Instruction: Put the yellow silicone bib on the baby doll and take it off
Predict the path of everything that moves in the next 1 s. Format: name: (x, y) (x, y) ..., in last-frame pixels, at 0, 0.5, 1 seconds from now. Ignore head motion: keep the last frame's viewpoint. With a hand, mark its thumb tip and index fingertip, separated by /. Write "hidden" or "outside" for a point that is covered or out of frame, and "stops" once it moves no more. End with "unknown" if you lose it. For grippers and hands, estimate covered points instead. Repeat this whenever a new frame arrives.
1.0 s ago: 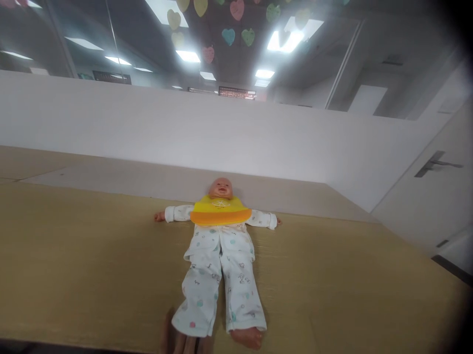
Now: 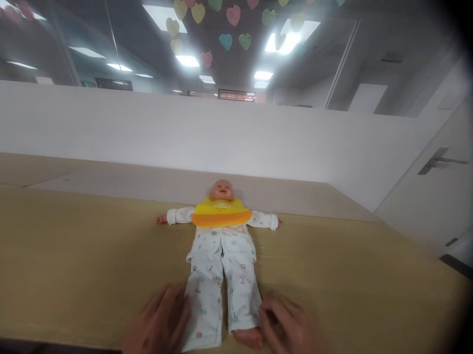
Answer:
left hand: (180, 306)/(184, 294) (187, 256)/(198, 241) (194, 246)/(209, 230)
right hand: (265, 314)/(262, 327) (239, 267)/(238, 243) (231, 245)/(232, 224)

